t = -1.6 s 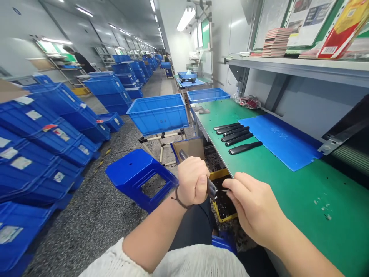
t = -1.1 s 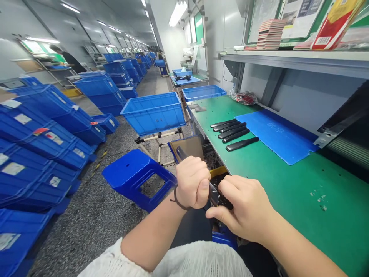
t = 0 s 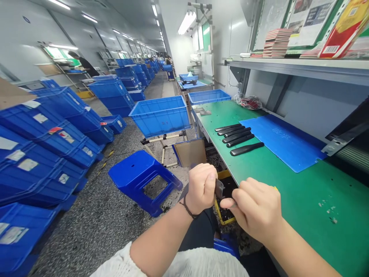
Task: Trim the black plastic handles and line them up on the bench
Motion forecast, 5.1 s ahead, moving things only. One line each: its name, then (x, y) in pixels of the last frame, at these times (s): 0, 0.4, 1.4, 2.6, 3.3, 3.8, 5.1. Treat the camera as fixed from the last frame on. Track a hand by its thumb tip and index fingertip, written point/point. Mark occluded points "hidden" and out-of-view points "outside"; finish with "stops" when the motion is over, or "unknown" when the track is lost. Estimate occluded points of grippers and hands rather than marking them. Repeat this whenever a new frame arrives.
black plastic handle: (210, 185) (208, 180) (212, 183) (219, 188) (225, 186) (217, 181) (227, 188)
yellow utility knife: (251, 194) (243, 200) (257, 192) (262, 185) (268, 183) (265, 174) (268, 181)
left hand: (213, 173)/(214, 187) (213, 182)/(213, 192) (220, 174)/(214, 188) (229, 178)/(217, 200) (234, 179)/(222, 199) (228, 180)/(218, 186) (237, 190)/(222, 198)
right hand: (224, 200)/(240, 208) (218, 209)/(234, 211) (221, 202)/(239, 202) (234, 190)/(248, 190) (233, 188)/(252, 196) (246, 174)/(246, 164) (239, 193)/(256, 197)

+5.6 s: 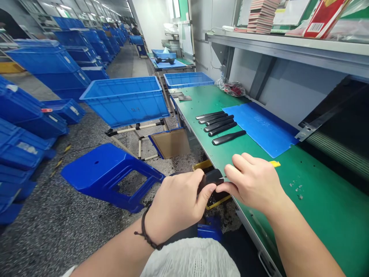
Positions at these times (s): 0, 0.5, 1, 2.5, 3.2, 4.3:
black plastic handle: (203, 183) (203, 179) (238, 160) (228, 132) (226, 138) (226, 138)
black plastic handle: hidden hidden hidden (345, 150) (197, 187) (175, 172)
yellow utility knife: (251, 172) (242, 171) (292, 161) outside (213, 194) (196, 220)
left hand: (212, 183)/(196, 192) (213, 179)/(200, 187) (233, 166)/(235, 158) (243, 141)/(243, 137) (191, 170)/(208, 190) (164, 147)/(182, 141)
right hand: (216, 184)/(234, 179) (220, 176)/(225, 176) (270, 151)/(272, 158) outside (195, 185)/(192, 191) (177, 214)/(180, 224)

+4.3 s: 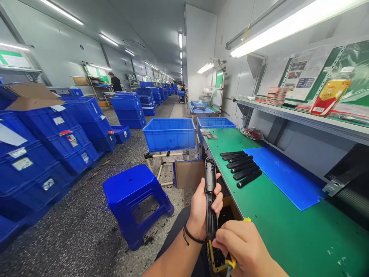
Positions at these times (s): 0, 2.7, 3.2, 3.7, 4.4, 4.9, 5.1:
black plastic handle: (210, 202) hidden (232, 208) (231, 206) (219, 190) (206, 180) (204, 185)
yellow utility knife: (236, 248) (275, 206) (258, 214) (257, 215) (245, 222) (252, 217) (259, 223)
right hand: (222, 237)/(221, 249) (243, 207)/(258, 211) (226, 222)/(240, 218) (225, 220)/(238, 220) (212, 235)/(230, 231) (234, 214)/(233, 207) (248, 221)/(233, 200)

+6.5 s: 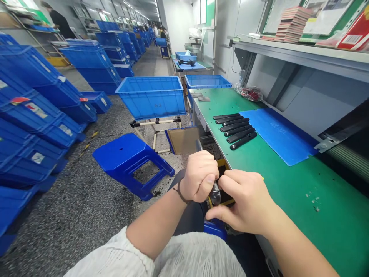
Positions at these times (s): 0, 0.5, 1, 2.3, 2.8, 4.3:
black plastic handle: (210, 178) (214, 179) (217, 190) (224, 186) (225, 179) (212, 175)
yellow utility knife: (242, 183) (254, 184) (252, 178) (254, 184) (261, 179) (240, 181)
left hand: (221, 179)/(213, 186) (215, 166)/(215, 184) (220, 169)/(225, 185) (222, 191)/(211, 193) (224, 181)/(218, 191) (208, 135)/(214, 159)
right hand: (204, 213)/(228, 199) (210, 198)/(232, 193) (233, 176)/(234, 181) (219, 202)/(243, 194) (226, 187)/(241, 188) (208, 187)/(224, 188)

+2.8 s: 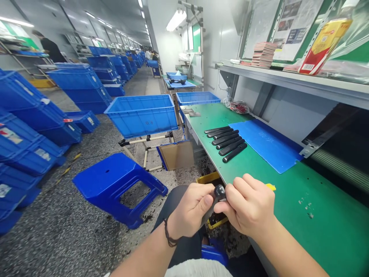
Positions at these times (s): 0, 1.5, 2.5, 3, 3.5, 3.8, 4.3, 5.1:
black plastic handle: (216, 195) (208, 191) (193, 170) (186, 174) (200, 182) (203, 195) (207, 206) (216, 185)
yellow utility knife: (249, 192) (231, 195) (225, 201) (245, 189) (243, 187) (236, 198) (238, 202) (242, 178)
left hand: (214, 198)/(210, 209) (197, 154)/(205, 176) (177, 139)/(186, 152) (172, 146)/(180, 159) (195, 170)/(202, 184) (194, 188)/(203, 204) (202, 208)/(207, 212) (222, 188)/(220, 180)
right hand: (216, 205)/(233, 203) (200, 207)/(217, 205) (191, 215)/(211, 213) (238, 188)/(218, 174) (234, 184)/(224, 184) (210, 205)/(219, 201) (201, 221)/(220, 214) (227, 177)/(234, 190)

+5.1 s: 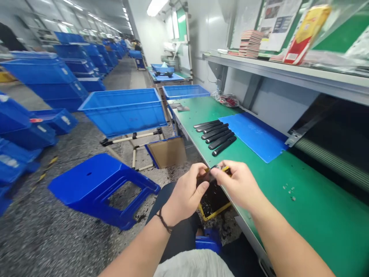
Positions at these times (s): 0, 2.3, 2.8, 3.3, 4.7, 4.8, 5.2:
black plastic handle: (206, 178) (229, 152) stops
black plastic handle: hidden hidden hidden (339, 143) (199, 181) (203, 181) (210, 169)
yellow utility knife: (228, 169) hidden hidden outside (215, 227) (216, 231) (237, 209)

